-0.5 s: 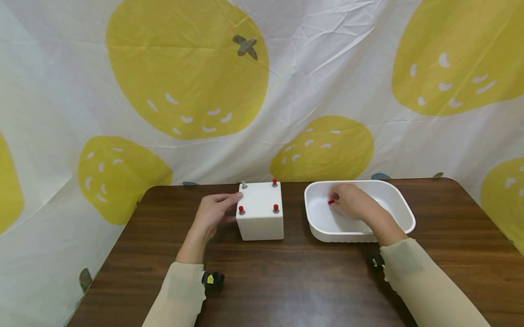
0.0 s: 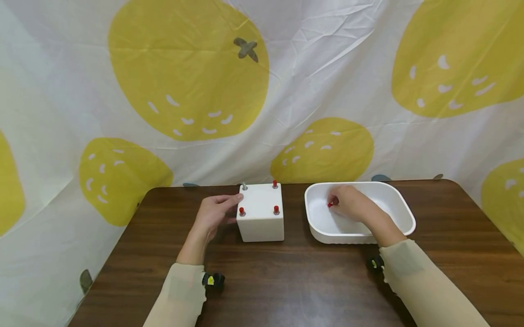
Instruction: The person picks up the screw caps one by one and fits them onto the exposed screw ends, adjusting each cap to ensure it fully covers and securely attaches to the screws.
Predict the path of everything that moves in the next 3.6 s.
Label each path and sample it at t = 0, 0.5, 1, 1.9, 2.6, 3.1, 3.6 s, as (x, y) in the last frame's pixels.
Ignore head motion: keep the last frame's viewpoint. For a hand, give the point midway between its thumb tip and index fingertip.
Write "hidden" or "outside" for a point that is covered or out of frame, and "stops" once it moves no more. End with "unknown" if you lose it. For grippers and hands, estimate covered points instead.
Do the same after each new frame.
red screw cap: (331, 203) (332, 204) (332, 204) (327, 198) (312, 180) (298, 174) (285, 170)
right hand: (331, 205) (331, 206) (331, 207) (327, 201) (311, 185) (298, 178) (284, 175)

